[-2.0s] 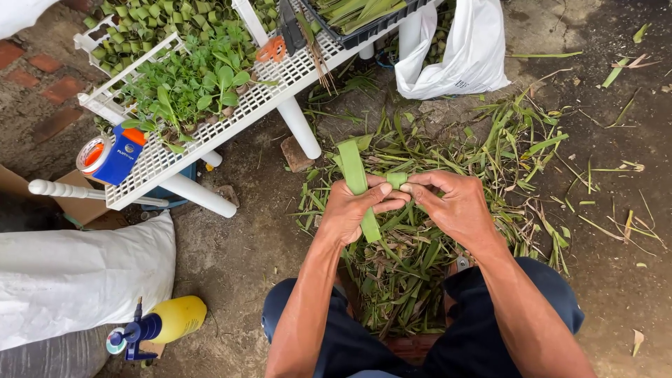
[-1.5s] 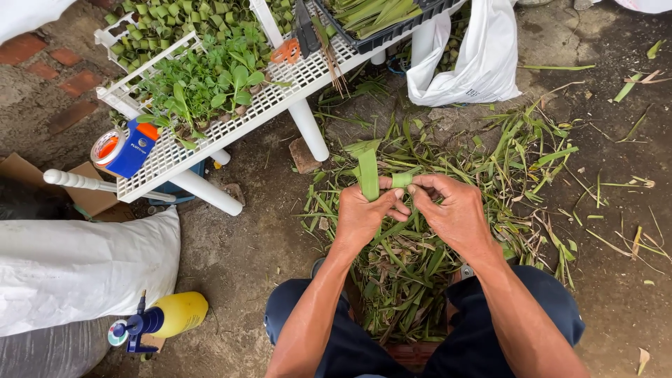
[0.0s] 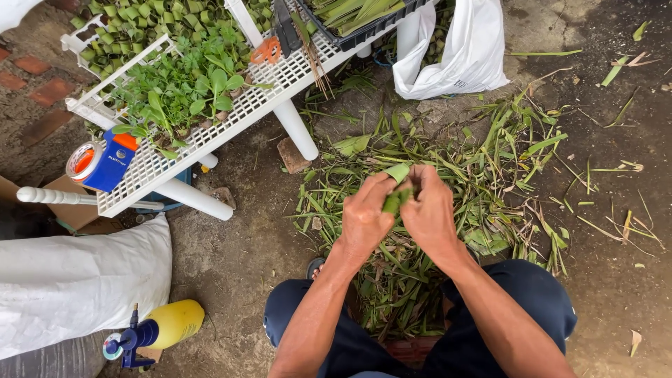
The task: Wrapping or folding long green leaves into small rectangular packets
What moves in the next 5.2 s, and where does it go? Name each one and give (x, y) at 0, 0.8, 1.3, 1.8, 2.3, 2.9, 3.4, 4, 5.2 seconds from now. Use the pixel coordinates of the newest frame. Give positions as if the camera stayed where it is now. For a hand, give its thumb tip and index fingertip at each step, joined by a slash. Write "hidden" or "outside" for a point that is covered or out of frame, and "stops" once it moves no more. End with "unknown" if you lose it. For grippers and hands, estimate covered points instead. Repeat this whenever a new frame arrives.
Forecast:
bunch of green leaf strips: (393, 200) (215, 89) (146, 46) (312, 160) (368, 141) (378, 167) (342, 162) (264, 141) (296, 150)
small rolled green leaf: (397, 172) (241, 68) hidden hidden hidden hidden hidden hidden hidden
left hand: (391, 192)/(396, 185) (232, 81)/(256, 97) (167, 43)/(187, 38) (320, 152)/(328, 135) (387, 147)/(383, 145) (368, 142)/(397, 157) (311, 135)/(364, 143) (263, 147)/(283, 136) (318, 148)/(329, 147)
right hand: (409, 188)/(406, 183) (441, 160)/(441, 156) (436, 186)/(444, 168) (426, 199)/(428, 192) (443, 187)/(440, 185) (384, 127)/(387, 132) (348, 129)/(343, 126) (330, 68)/(330, 64) (366, 183)/(360, 184)

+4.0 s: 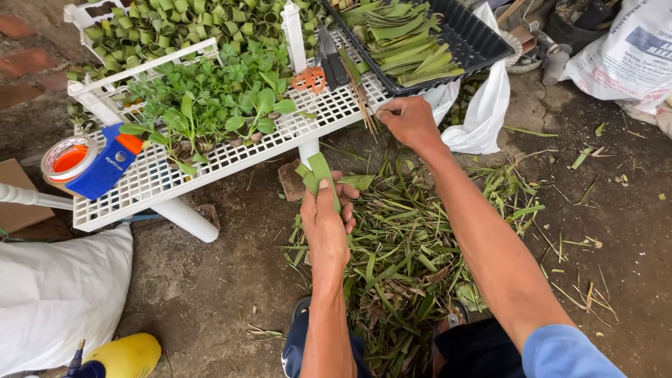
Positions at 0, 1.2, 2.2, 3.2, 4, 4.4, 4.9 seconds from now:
bunch of green leaf strips: (321, 178) (357, 195) (402, 221) (272, 201) stops
long thin stick: hidden (386, 189) (402, 206) (368, 121) stops
left hand: (322, 186)/(342, 177) (383, 198)/(391, 198) (436, 233)/(433, 227) (299, 197)/(305, 191) stops
right hand: (382, 113)/(380, 108) (428, 243)/(418, 242) (455, 298)/(443, 298) (375, 127)/(381, 129) (387, 134)/(394, 154) (390, 116)/(409, 143) (387, 129)/(401, 141)

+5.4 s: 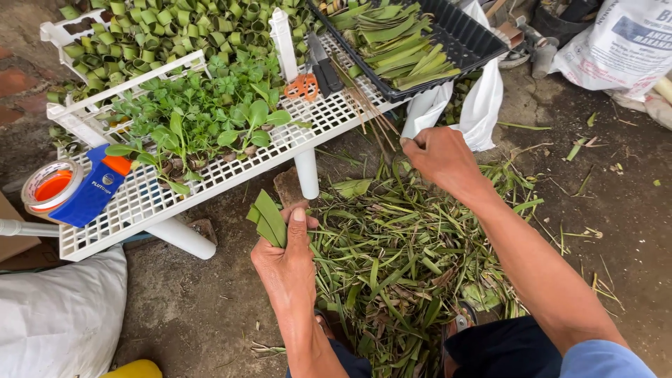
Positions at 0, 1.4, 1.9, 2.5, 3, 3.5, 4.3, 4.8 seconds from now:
bunch of green leaf strips: (269, 219) (453, 189) (425, 191) (434, 239) (451, 257) (428, 226) (433, 224) (485, 248)
thin stick: (383, 119) hidden (493, 256) (490, 265) (488, 250) (485, 235) hidden hidden
left hand: (299, 213)/(309, 206) (422, 201)/(431, 201) (444, 205)/(445, 215) (466, 229)/(467, 227) (445, 216)/(466, 208) (457, 222)/(461, 220) (446, 214)/(458, 230) (510, 267)/(502, 280)
right hand: (403, 141)/(429, 163) (583, 354)/(522, 286) (572, 277)/(553, 250) (512, 285)/(518, 270) (629, 218)/(640, 212) (507, 259)/(499, 254) (488, 307)/(475, 303) (521, 239)/(521, 223)

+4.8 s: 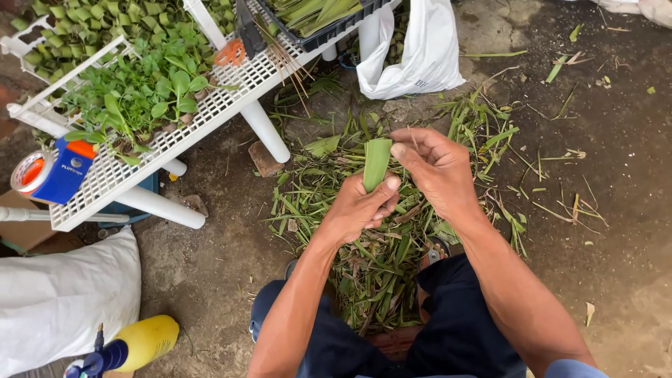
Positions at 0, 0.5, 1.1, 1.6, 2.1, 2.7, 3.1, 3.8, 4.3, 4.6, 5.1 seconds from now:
bunch of green leaf strips: (376, 165) (360, 157) (346, 157) (360, 171) (334, 159) (333, 155) (339, 156) (324, 155) (327, 157) (331, 158) (341, 168)
green leaf strip: hidden (383, 178) (377, 179) (389, 170) (372, 165) (377, 169) (376, 171) (361, 158) stops
left hand: (397, 178)/(396, 191) (383, 162)/(394, 172) (380, 167)/(380, 177) (382, 189)/(382, 186) (360, 164)/(358, 142) (354, 155)/(373, 154) (379, 173)/(373, 165) (360, 164)/(354, 153) (360, 168)/(355, 157) (364, 164)/(360, 152) (360, 168)/(356, 157)
right hand: (394, 148)/(394, 134) (404, 141)/(406, 136) (403, 147)/(392, 139) (402, 151)/(393, 142) (380, 169)/(380, 153) (387, 164)/(384, 156) (385, 165)/(382, 158) (388, 167)/(374, 156) (385, 175)/(372, 161) (383, 173)/(368, 158) (374, 176)/(364, 166)

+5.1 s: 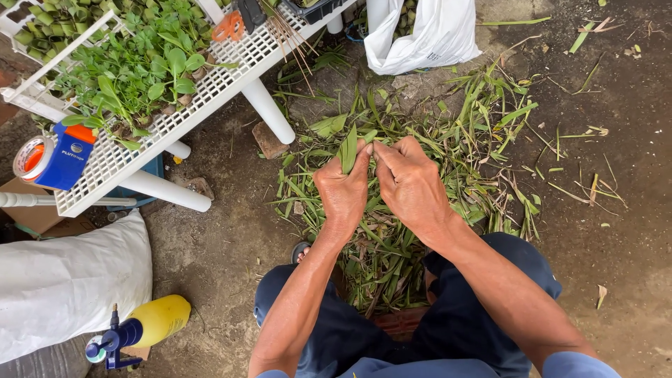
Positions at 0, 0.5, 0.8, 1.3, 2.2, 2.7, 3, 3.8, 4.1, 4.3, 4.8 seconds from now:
bunch of green leaf strips: (349, 150) (353, 152) (346, 147) (363, 162) (339, 148) (335, 154) (337, 155) (350, 154) (348, 154) (348, 148) (358, 155)
green leaf strip: (370, 136) (373, 138) (374, 135) (380, 140) (383, 149) (378, 161) (379, 165) (386, 159) (385, 155) (381, 155) (376, 145)
green leaf strip: hidden hidden hidden hidden hidden (358, 211) (367, 226) (391, 267) stops
left hand: (369, 150)/(365, 139) (369, 154)/(369, 145) (372, 148)/(371, 135) (373, 154)/(378, 145) (382, 160)/(380, 152) (377, 169)/(375, 164) (377, 170)/(374, 168) (380, 170)/(383, 163) (380, 167)/(385, 158) (379, 168)/(382, 159) (373, 157)/(374, 153)
right hand: (384, 159)/(373, 148) (385, 159)/(375, 152) (391, 148)/(384, 141) (394, 155)/(382, 145) (406, 159)/(393, 151) (397, 162)/(385, 161) (395, 166)/(386, 166) (403, 160)/(395, 162) (402, 157)/(394, 154) (399, 162)/(388, 158) (391, 155)/(385, 145)

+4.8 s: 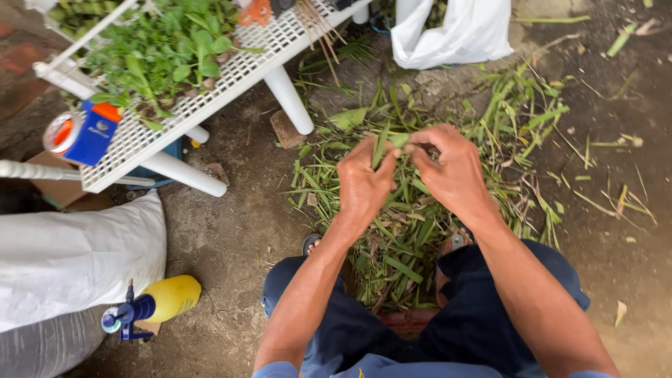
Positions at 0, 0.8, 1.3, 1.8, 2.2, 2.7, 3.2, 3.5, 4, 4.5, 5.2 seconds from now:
bunch of green leaf strips: (379, 148) (403, 116) (359, 119) (315, 122) (280, 124) (282, 138) (343, 146) (357, 152) (355, 140) (377, 153) (361, 151)
green leaf strip: (399, 140) (429, 101) hidden hidden hidden hidden hidden hidden hidden hidden hidden
green leaf strip: (403, 269) (403, 269) (403, 269) (403, 269) (405, 249) (373, 209) (375, 142) (389, 165) (405, 157) (412, 165) (397, 163)
left hand: (395, 151)/(396, 148) (427, 112)/(429, 106) (315, 77)/(331, 83) unknown
right hand: (414, 151)/(408, 140) (453, 109)/(451, 103) (582, 53)/(576, 55) (404, 183)/(416, 192) (397, 267)/(401, 260) (378, 203)/(376, 205) (391, 127)/(392, 118) (405, 127)/(394, 113) (419, 157)/(412, 146) (414, 165)/(414, 155) (404, 157)/(404, 153)

